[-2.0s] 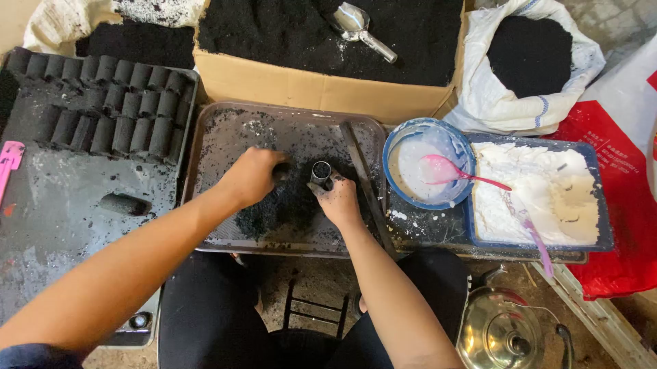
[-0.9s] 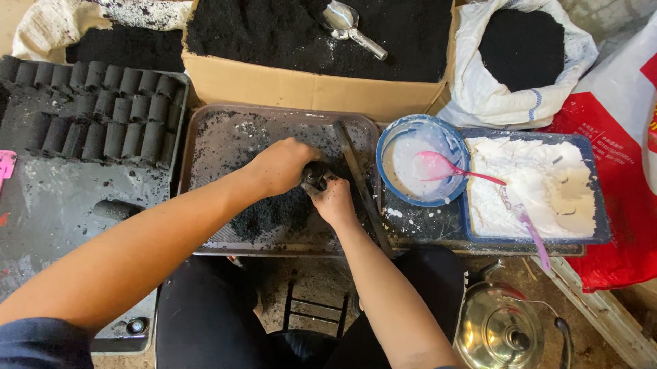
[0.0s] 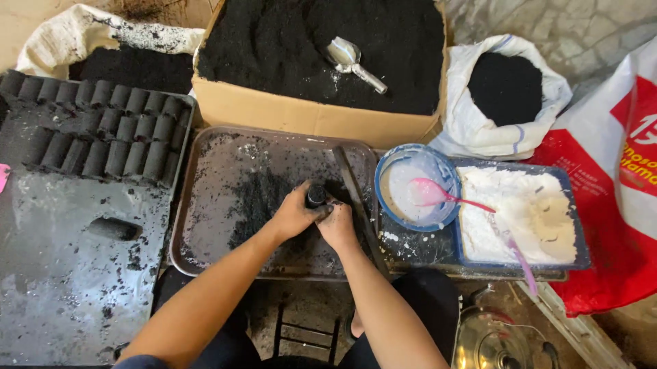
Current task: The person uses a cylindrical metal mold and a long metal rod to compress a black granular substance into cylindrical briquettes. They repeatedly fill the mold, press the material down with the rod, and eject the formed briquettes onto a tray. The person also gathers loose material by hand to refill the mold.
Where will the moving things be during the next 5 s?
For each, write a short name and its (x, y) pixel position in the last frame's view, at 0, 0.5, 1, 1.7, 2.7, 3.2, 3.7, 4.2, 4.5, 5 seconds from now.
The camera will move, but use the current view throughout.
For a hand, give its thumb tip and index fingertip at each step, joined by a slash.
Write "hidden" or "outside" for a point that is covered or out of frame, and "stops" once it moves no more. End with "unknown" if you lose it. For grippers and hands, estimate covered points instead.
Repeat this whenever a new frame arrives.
long metal rod: (359, 208) (359, 208) (359, 208) (359, 208) (359, 208) (359, 211) (347, 220) (372, 194) (382, 189) (413, 178)
left hand: (330, 211)/(328, 183) (327, 205)/(325, 195) (334, 196)/(333, 189) (332, 199)/(325, 196) (325, 199)/(320, 200) (329, 206)/(327, 200) stops
right hand: (317, 203)/(317, 201) (322, 206)/(316, 204) (307, 182)/(318, 177) (311, 201)/(320, 189) (319, 203)/(323, 198) (367, 239)/(361, 239) (349, 246)/(343, 247) (369, 206)/(359, 186) (372, 172)/(376, 176) (417, 147)/(399, 173)

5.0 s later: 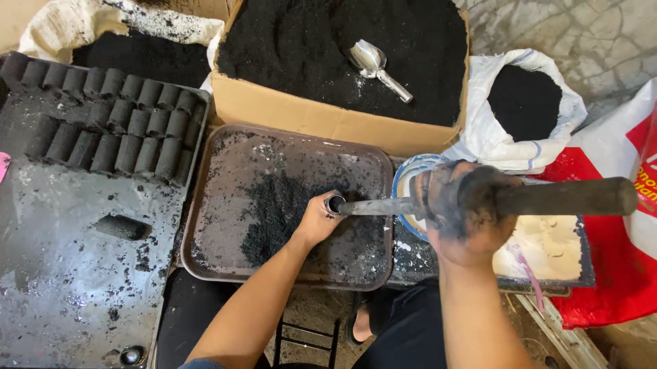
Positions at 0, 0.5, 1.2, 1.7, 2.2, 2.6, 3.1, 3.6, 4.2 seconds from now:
long metal rod: (457, 202) (411, 184) (398, 164) (387, 148) (378, 138) (402, 152) (479, 200) (481, 214) (423, 218)
left hand: (349, 213)/(344, 208) (346, 212)/(343, 207) (345, 212)/(343, 207) (346, 210)/(342, 204) (347, 207)/(339, 205) (350, 209)/(340, 204) (354, 209)/(342, 204) (357, 221)/(343, 186) (351, 209)/(347, 208)
right hand: (483, 178)/(455, 201) (438, 168)/(424, 192) (406, 144)/(401, 163) (397, 137)/(391, 142) (393, 139)/(391, 136) (417, 149)/(422, 140) (512, 188)/(512, 178) (506, 199)/(498, 195) (448, 208)/(461, 200)

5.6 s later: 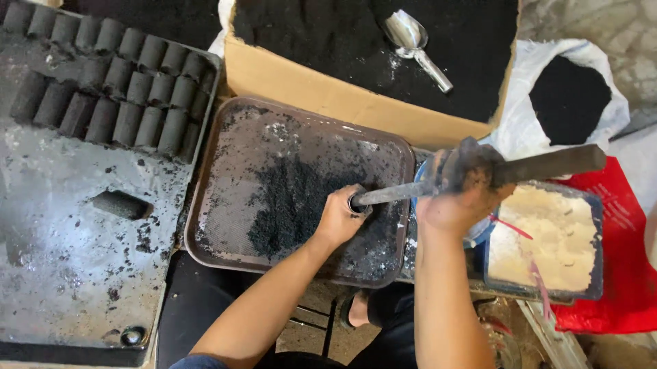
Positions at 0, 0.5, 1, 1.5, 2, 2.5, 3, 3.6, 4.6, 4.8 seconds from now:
cylindrical metal mold: (357, 203) (357, 203) (357, 204) (359, 209) (360, 206) (356, 203) (357, 202) (354, 201) (366, 208) (366, 215)
long metal rod: (457, 181) (453, 180) (443, 190) (534, 226) (478, 215) (446, 201) (447, 186) (419, 196) (524, 274) (520, 264)
left hand: (370, 207)/(364, 203) (372, 208)/(366, 203) (371, 209)/(367, 205) (373, 214)/(370, 209) (373, 209)/(368, 206) (371, 210)/(366, 204) (371, 206)/(366, 203) (368, 209)/(364, 204) (380, 220)/(368, 196) (390, 229)/(368, 189)
right hand: (486, 167)/(488, 159) (464, 162)/(465, 157) (458, 178)/(484, 172) (529, 200)/(538, 199) (493, 177)/(506, 192) (461, 172)/(472, 179) (460, 166)/(471, 165) (451, 173)/(462, 165) (552, 252)/(575, 247) (533, 239)/(557, 240)

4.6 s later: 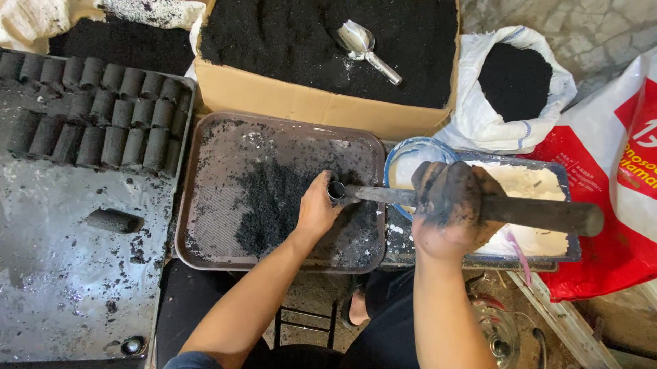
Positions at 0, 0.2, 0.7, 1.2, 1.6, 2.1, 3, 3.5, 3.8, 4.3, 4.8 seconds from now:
long metal rod: (447, 204) (446, 199) (441, 200) (412, 201) (408, 195) (402, 174) (394, 154) (390, 155) (367, 173) (479, 185) (460, 194)
left hand: (350, 200)/(336, 180) (358, 205)/(335, 173) (351, 198)/(343, 193) (344, 192)/(341, 190) (342, 193)/(341, 189) (342, 190)/(340, 188) (342, 195)/(339, 190) (343, 197)/(339, 191) (347, 203)/(341, 197) (347, 205)/(345, 199) (345, 202)/(333, 184)
right hand: (464, 182)/(478, 173) (453, 177)/(469, 173) (453, 184)/(465, 173) (417, 189)/(421, 178) (398, 179)/(399, 170) (387, 157)/(389, 148) (384, 129)/(391, 122) (392, 139)/(392, 119) (345, 143)/(346, 152) (494, 168)/(467, 199) (484, 194)/(466, 193)

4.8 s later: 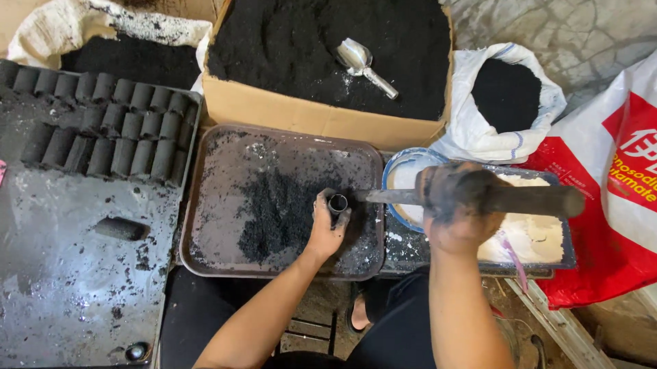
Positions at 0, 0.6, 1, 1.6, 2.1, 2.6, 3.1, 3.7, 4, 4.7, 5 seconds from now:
long metal rod: (452, 198) (452, 207) (417, 209) (397, 193) (391, 159) (388, 168) (405, 195) (479, 194) (434, 203) (398, 183) (397, 187)
left hand: (346, 208)/(334, 192) (346, 215)/(352, 190) (353, 213)/(353, 195) (338, 208)/(344, 194) (334, 211)/(342, 192) (333, 221)/(341, 194) (335, 221)/(342, 197) (336, 228)/(343, 200) (341, 222)/(339, 199) (340, 228)/(334, 198) (340, 228)/(338, 198)
right hand: (472, 198)/(457, 197) (499, 193)/(462, 190) (462, 211)/(436, 189) (406, 200)/(394, 176) (385, 162)/(385, 145) (384, 162)/(387, 149) (400, 179)/(397, 178) (520, 175)/(492, 202) (449, 202)/(435, 194) (395, 175)/(392, 169) (385, 184)/(384, 177)

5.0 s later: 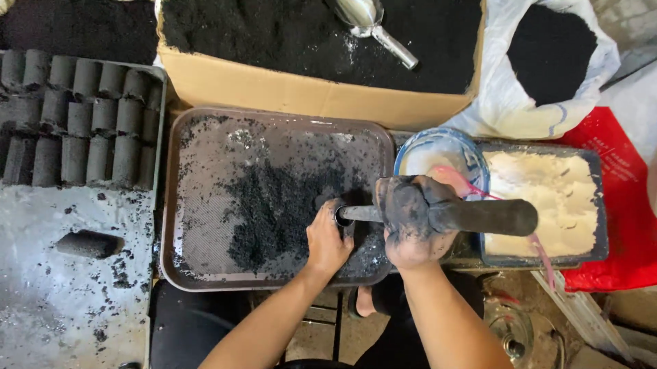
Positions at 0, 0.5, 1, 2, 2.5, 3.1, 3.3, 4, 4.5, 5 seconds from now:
long metal rod: (421, 215) (397, 207) (425, 215) (407, 217) (418, 188) (405, 201) (412, 202) (411, 205) (438, 219) (501, 237)
left hand: (344, 234)/(341, 201) (346, 232)/(340, 203) (345, 235)/(342, 205) (370, 224)/(362, 220) (361, 214)/(352, 215) (361, 211)/(351, 217) (361, 210)/(354, 219) (362, 211)/(354, 217) (362, 219)/(355, 218) (367, 218)/(357, 216)
right hand: (405, 209)/(403, 200) (382, 193)/(385, 181) (404, 206)/(411, 195) (373, 199)/(386, 188) (410, 172)/(392, 162) (371, 193)/(390, 177) (371, 191)/(386, 180) (395, 192)/(395, 184) (433, 186)/(442, 184) (566, 222)/(525, 217)

